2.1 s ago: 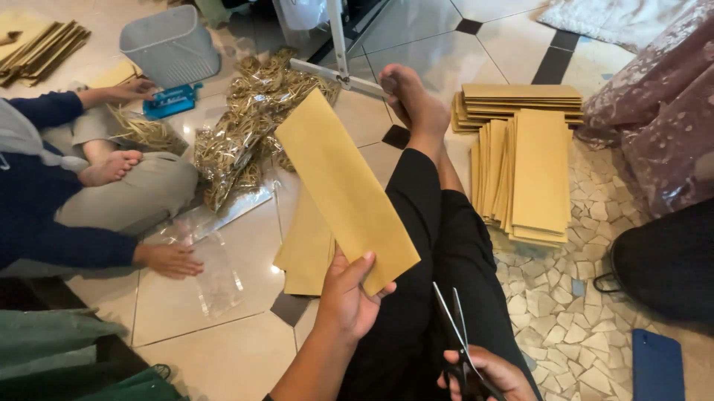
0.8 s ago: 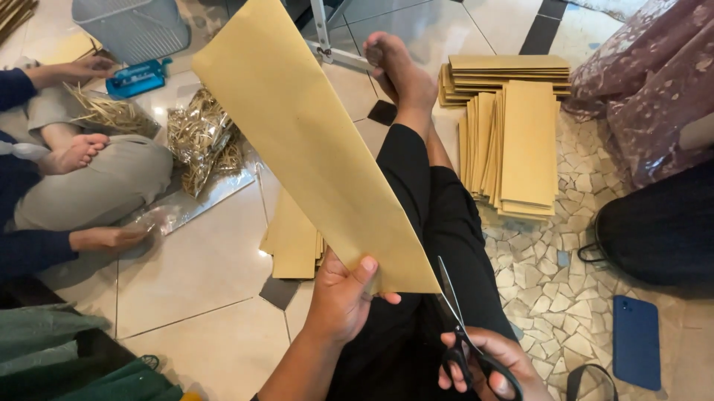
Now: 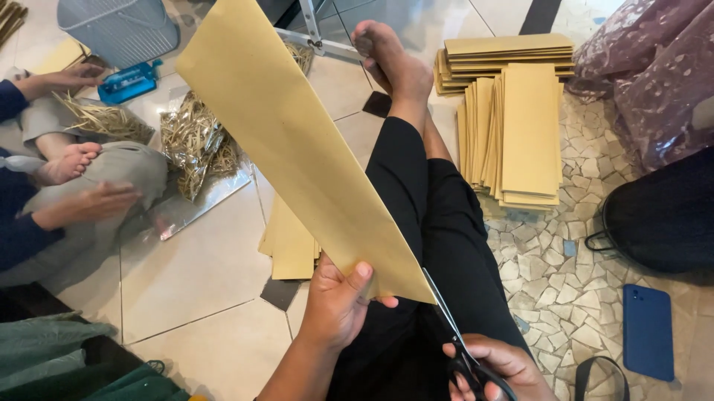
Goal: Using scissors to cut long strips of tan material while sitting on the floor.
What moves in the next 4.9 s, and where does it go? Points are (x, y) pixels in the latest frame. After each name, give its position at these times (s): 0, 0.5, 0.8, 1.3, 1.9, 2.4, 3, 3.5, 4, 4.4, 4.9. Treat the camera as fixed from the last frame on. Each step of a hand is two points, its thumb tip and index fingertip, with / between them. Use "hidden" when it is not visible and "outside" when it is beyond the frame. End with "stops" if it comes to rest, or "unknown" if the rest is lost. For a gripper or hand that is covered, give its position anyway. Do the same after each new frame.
black-handled scissors: (460, 343) (457, 345) (460, 341) (461, 337) (458, 328) (463, 327) (464, 324) (463, 323) (460, 319) (462, 326) (468, 332)
folded tan paper sheet: (308, 159) (317, 162) (338, 174) (355, 184) (328, 177) (350, 190) (351, 190) (332, 196) (320, 195) (342, 198) (339, 222)
left hand: (366, 265)/(365, 236) (372, 275)/(374, 247) (386, 281)/(383, 248) (393, 288)/(392, 260) (387, 285)/(388, 263) (395, 291)/(394, 263) (395, 293)/(394, 264) (391, 296)/(403, 274) (384, 298)/(399, 279) (380, 300)/(391, 274) (361, 285)/(365, 253)
right hand: (489, 390)/(457, 348) (485, 393)/(448, 352) (486, 387)/(447, 346) (488, 386)/(458, 340) (483, 375)/(455, 315) (489, 370)/(450, 310) (490, 368)/(449, 310) (494, 357)/(444, 308) (493, 352)/(449, 308) (492, 359)/(449, 318) (498, 373)/(450, 322)

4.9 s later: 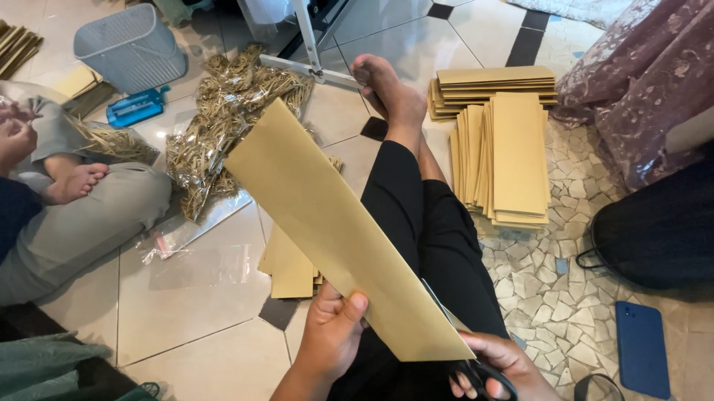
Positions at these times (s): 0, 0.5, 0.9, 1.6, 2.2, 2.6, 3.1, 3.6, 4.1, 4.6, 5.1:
black-handled scissors: (464, 343) (462, 347) (462, 343) (459, 335) (457, 331) (459, 328) (459, 325) (457, 321) (457, 321) (459, 320) (462, 320)
folded tan paper sheet: (340, 237) (330, 235) (333, 235) (324, 236) (329, 238) (339, 240) (344, 243) (349, 243) (356, 250) (366, 255) (375, 260)
left hand: (361, 298)/(365, 267) (352, 300)/(356, 270) (356, 299)/(358, 266) (353, 300)/(355, 268) (359, 301)/(360, 269) (364, 299)/(366, 269) (368, 299)/(370, 269) (370, 300)/(372, 270) (373, 304)/(377, 272) (380, 309)/(384, 283) (375, 312)/(385, 288)
right hand: (493, 382)/(447, 334) (492, 382)/(453, 343) (492, 379)/(444, 335) (490, 367)/(440, 340) (490, 363)/(445, 331) (490, 358)/(444, 327) (486, 354)/(441, 328) (481, 354)/(440, 324) (484, 352)/(444, 327) (484, 347)/(444, 323) (483, 357)/(446, 329)

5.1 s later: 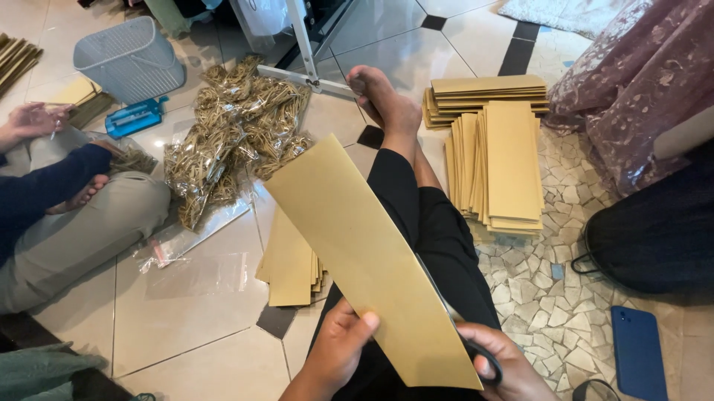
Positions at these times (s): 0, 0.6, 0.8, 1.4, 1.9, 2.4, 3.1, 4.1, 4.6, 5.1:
folded tan paper sheet: (370, 264) (379, 282) (379, 282) (387, 286) (386, 293) (392, 298) (395, 297) (396, 309) (395, 312) (390, 308)
left hand: (372, 315)/(381, 291) (374, 309)/(391, 305) (376, 309)/(393, 306) (380, 314)/(398, 310) (383, 321)/(403, 315) (388, 324)/(403, 327) (385, 324)/(398, 313) (370, 304)/(381, 307) (366, 309)/(375, 294) (356, 288)/(365, 257)

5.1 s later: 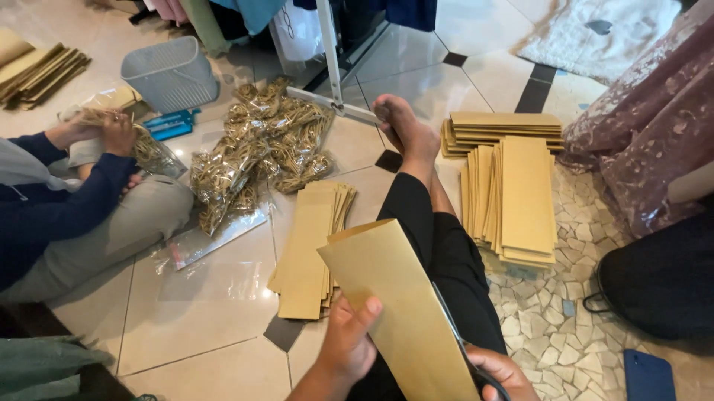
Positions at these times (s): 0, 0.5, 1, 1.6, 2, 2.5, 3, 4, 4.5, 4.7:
black-handled scissors: (462, 345) (463, 349) (465, 350) (464, 347) (466, 343) (467, 341) (470, 339) (476, 332) (477, 327) (479, 321)
folded tan paper sheet: (406, 323) (408, 327) (410, 330) (411, 332) (414, 332) (416, 335) (422, 338) (432, 339) stops
left hand: (375, 300)/(384, 272) (388, 299)/(399, 279) (394, 304)/(407, 289) (397, 305)/(408, 293) (401, 310)/(412, 296) (403, 314)/(412, 302) (408, 316)/(418, 303) (422, 323)/(428, 315) (425, 326)/(432, 319) (415, 322)/(421, 315)
right hand: (487, 384)/(450, 354) (490, 387)/(449, 355) (490, 386)/(454, 353) (485, 381)/(450, 349) (486, 383)/(451, 346) (483, 378)/(449, 344) (485, 376)/(456, 342) (485, 363)/(462, 332) (487, 360)/(468, 328) (491, 357)/(473, 322)

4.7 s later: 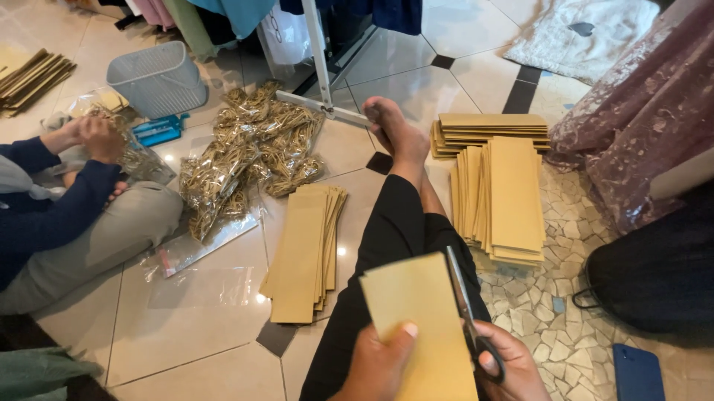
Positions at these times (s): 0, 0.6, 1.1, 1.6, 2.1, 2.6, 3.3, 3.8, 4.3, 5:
black-handled scissors: (470, 321) (444, 309) (445, 303) (445, 302) (442, 308) (535, 288) (580, 300) (588, 310) (494, 298) (407, 314)
folded tan paper sheet: (426, 336) (266, 267) (299, 260) (291, 257) stops
folded tan paper sheet: (517, 194) (517, 194) (517, 194) (517, 194) (517, 194) (517, 194) (516, 187) (513, 175) (396, 257) (368, 307)
left hand: (406, 324)/(412, 316) (260, 238)/(261, 237) (296, 225)/(282, 220) (284, 357)/(283, 353) (303, 297)/(305, 296) (486, 255)/(487, 230) (523, 251)/(532, 220) (502, 211)/(503, 209) (355, 294)/(359, 276) (345, 314)/(344, 297)
right hand: (482, 356)/(465, 322) (454, 322)/(437, 309) (455, 323)/(440, 307) (455, 318)/(439, 303) (451, 326)/(432, 309) (537, 307)/(526, 290) (585, 316)/(568, 301) (593, 327)/(575, 307) (502, 326)/(492, 300) (406, 331)/(403, 308)

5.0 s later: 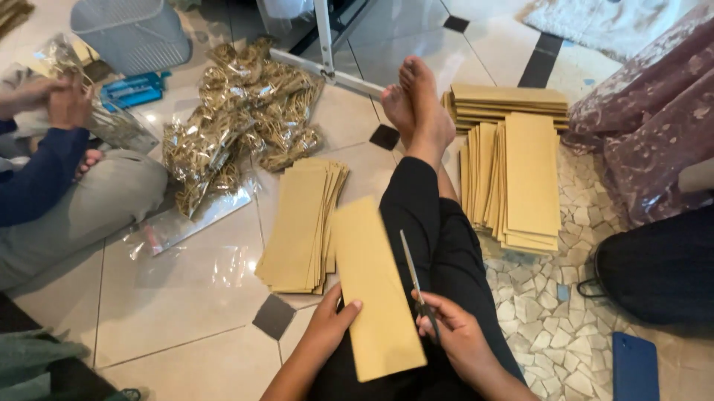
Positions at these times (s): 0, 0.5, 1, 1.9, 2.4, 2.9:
black-handled scissors: (422, 299) (434, 283) (444, 274) (451, 353) (449, 351) (460, 351)
folded tan paper sheet: (377, 288) (407, 272) (403, 272) (340, 224) (342, 223) (325, 203)
left hand: (358, 298)/(354, 278) (386, 297)/(389, 274) (402, 324)/(396, 298) (351, 269)/(343, 237) (353, 273)/(344, 238) (360, 282)/(344, 239)
right hand: (421, 317)/(418, 292) (434, 313)/(430, 279) (443, 307)/(443, 274) (480, 391)/(438, 357) (476, 390)/(436, 353) (498, 389)/(445, 358)

